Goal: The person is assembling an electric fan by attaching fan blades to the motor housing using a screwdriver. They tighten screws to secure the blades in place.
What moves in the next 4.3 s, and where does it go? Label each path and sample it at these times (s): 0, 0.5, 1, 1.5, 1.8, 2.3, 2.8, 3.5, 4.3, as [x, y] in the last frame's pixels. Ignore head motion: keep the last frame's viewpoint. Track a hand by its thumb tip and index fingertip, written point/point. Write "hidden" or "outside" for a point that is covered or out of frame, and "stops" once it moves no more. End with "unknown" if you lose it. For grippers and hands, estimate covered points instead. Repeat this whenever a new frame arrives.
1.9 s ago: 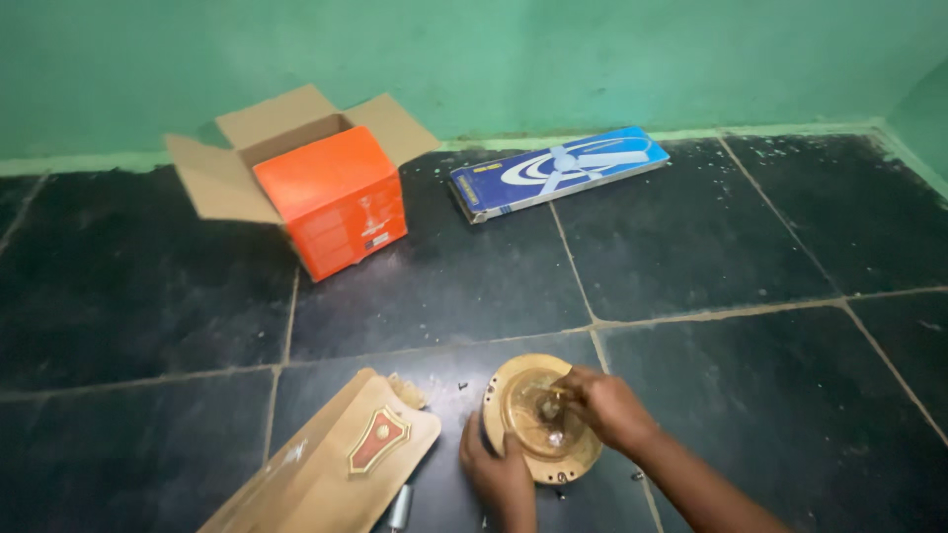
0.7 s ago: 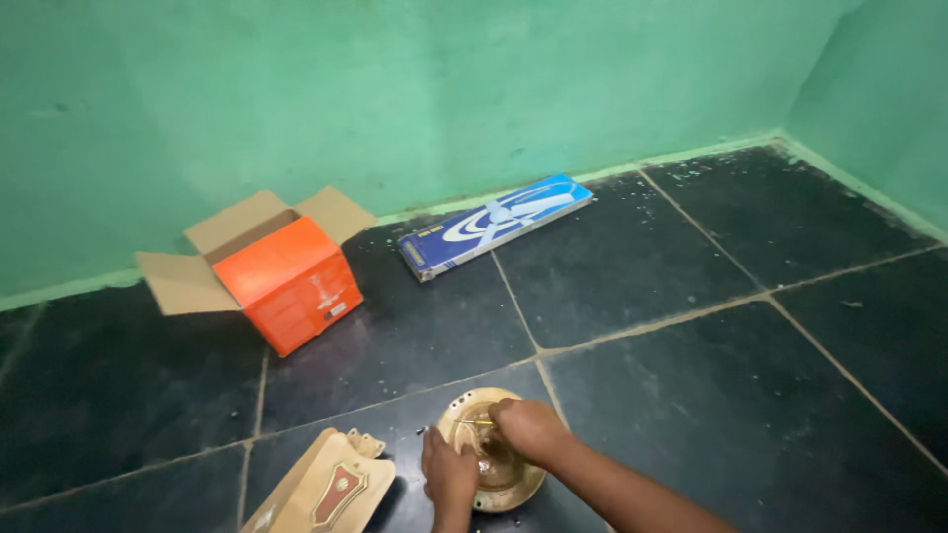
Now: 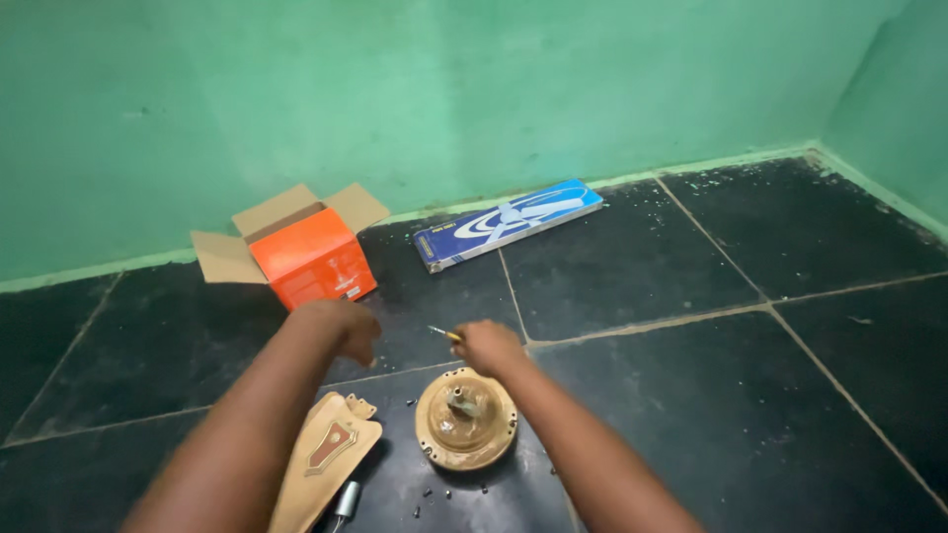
yellow-handled screwdriver: [450, 336] [460, 346] [455, 365] [461, 369] [469, 376] [468, 379] [497, 374] [493, 370] [481, 319]
tan fan blade with red emblem: [318, 474] [318, 474] [318, 474] [318, 474] [318, 474] [318, 474] [318, 474] outside [147, 380]
left hand: [360, 364]/[370, 342] [454, 367]/[450, 327] [396, 441]/[402, 437] [377, 411]/[417, 423] [350, 423]/[375, 428] [392, 423]/[415, 425] [368, 440]/[378, 438] [320, 483]/[335, 472] [313, 375]/[332, 369]
right hand: [461, 353]/[459, 345] [455, 366]/[453, 353] [448, 382]/[452, 375] [449, 387]/[456, 385] [451, 389]/[465, 388] [451, 394]/[465, 390] [476, 380]/[493, 373] [472, 376]/[471, 373] [473, 341]/[477, 317]

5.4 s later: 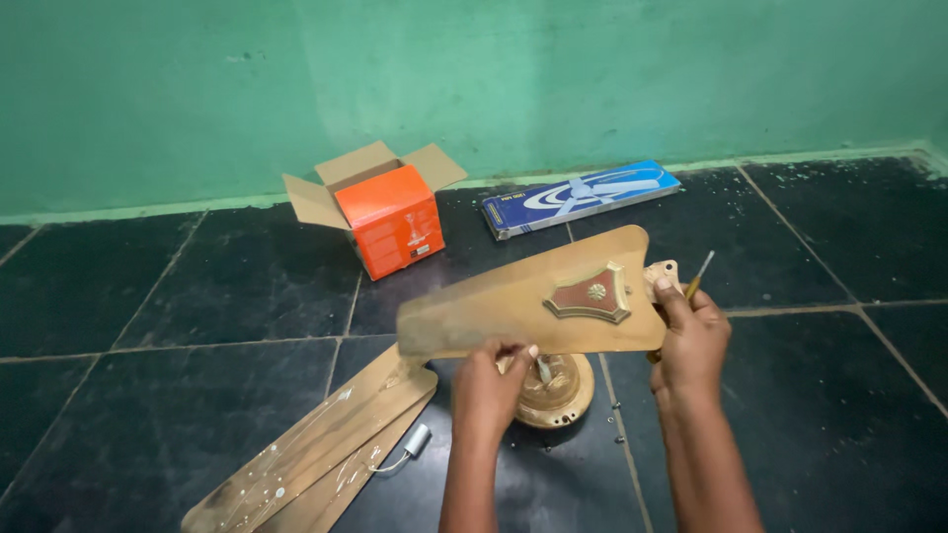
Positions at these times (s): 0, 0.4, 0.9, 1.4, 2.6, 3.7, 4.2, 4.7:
yellow-handled screwdriver: [695, 283] [717, 265] [782, 157] hidden [528, 324] hidden [512, 355] [505, 348]
tan fan blade with red emblem: [533, 303] [541, 286] [768, 147] [803, 237] [633, 310] [610, 309] [600, 310] [592, 312]
left hand: [534, 350]/[519, 346] [645, 360]/[599, 231] [742, 228]/[744, 94] [651, 305]/[536, 211] [495, 285]/[498, 263] [481, 309]/[490, 286] [465, 307]/[479, 283] [476, 319]/[460, 293]
right hand: [664, 281]/[657, 282] [679, 256]/[677, 260] [747, 161]/[753, 190] [785, 240]/[766, 228] [537, 343]/[529, 320] [536, 364]/[534, 337] [518, 374]/[509, 348] [504, 351]/[501, 328]

